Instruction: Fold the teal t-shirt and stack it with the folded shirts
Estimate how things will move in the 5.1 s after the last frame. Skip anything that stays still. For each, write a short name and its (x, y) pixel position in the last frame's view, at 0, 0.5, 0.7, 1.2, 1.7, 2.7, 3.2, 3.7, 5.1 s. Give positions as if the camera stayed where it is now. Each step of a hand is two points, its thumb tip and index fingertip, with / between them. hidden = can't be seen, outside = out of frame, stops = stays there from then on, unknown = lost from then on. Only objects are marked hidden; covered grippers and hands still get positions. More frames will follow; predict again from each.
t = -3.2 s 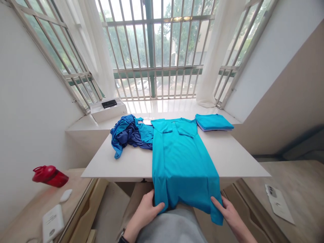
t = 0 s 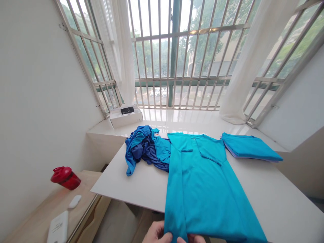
teal t-shirt with white print: hidden (205, 184) (204, 186) (205, 184) (205, 196) (208, 218) (213, 235) (215, 222) (206, 181)

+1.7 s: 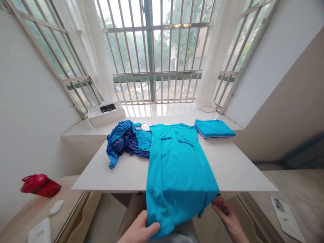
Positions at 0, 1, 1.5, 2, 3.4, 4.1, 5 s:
teal t-shirt with white print: (179, 171) (180, 186) (181, 196) (179, 184) (180, 159) (179, 157) (178, 156)
left hand: (160, 223)/(159, 217) outside/(149, 237) outside (139, 226)/(144, 214) (154, 149)/(154, 151) (159, 153)/(160, 149) (164, 147)/(156, 151)
right hand: (213, 204)/(212, 201) (227, 242)/(217, 234) outside (244, 214)/(229, 195) (201, 154)/(202, 157) (197, 149)/(198, 152) (198, 150)/(199, 153)

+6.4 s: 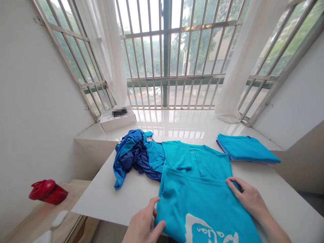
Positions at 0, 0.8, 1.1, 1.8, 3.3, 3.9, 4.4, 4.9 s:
teal t-shirt with white print: (201, 190) (201, 193) (199, 193) (201, 192) (198, 192) (197, 184) stops
left hand: (161, 222)/(162, 201) (168, 184)/(170, 175) (174, 181)/(176, 175) (176, 187)/(174, 178) (170, 171)/(170, 167) (198, 153)/(195, 151) (199, 154)/(197, 153) (200, 150)/(200, 149)
right hand: (227, 182)/(227, 182) (227, 182)/(227, 183) (230, 181)/(228, 181) (181, 192)/(180, 182) (184, 171)/(184, 172) (211, 149)/(208, 149) (215, 158)/(212, 155) (214, 156)/(214, 155)

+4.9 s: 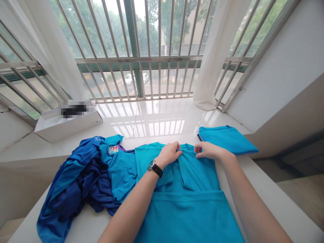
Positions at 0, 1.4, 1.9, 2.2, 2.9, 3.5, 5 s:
teal t-shirt with white print: (182, 196) (178, 195) (178, 195) (178, 195) (180, 195) (181, 204) (181, 213)
left hand: (180, 152)/(180, 150) (176, 148)/(175, 147) (173, 151)/(172, 147) (180, 165)/(179, 162) (181, 178)/(182, 178) (191, 185)/(194, 184) (153, 222)/(155, 206)
right hand: (196, 157)/(195, 154) (196, 149)/(197, 149) (195, 146)/(195, 147) (195, 148)/(196, 149) (196, 146)/(195, 148) (208, 187)/(207, 180) (206, 204)/(202, 190)

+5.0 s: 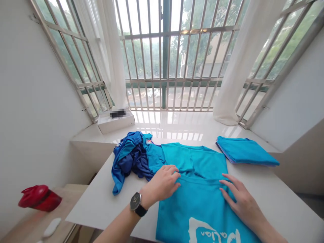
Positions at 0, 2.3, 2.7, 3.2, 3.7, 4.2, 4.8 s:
teal t-shirt with white print: (200, 190) (207, 197) (200, 183) (202, 182) (200, 181) stops
left hand: (181, 185)/(181, 179) (164, 198)/(166, 201) (176, 155)/(170, 159) (173, 153)/(169, 157) (169, 147)/(166, 152) (165, 151)/(166, 151) (165, 154)/(165, 152)

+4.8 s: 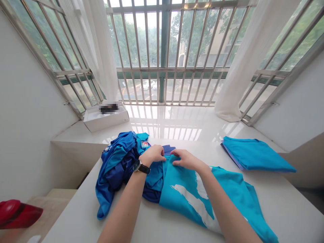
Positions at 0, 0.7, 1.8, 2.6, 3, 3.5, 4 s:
left hand: (164, 160)/(164, 157) (171, 157)/(173, 156) (173, 163)/(166, 166) (177, 156)/(176, 167) (173, 169)/(168, 171) (177, 163)/(173, 164) (240, 188)/(231, 188)
right hand: (174, 163)/(170, 156) (189, 169)/(185, 169) (186, 166)/(183, 166) (178, 157)/(175, 158) (174, 158)/(174, 159) (213, 158)/(212, 160) (251, 193)/(252, 200)

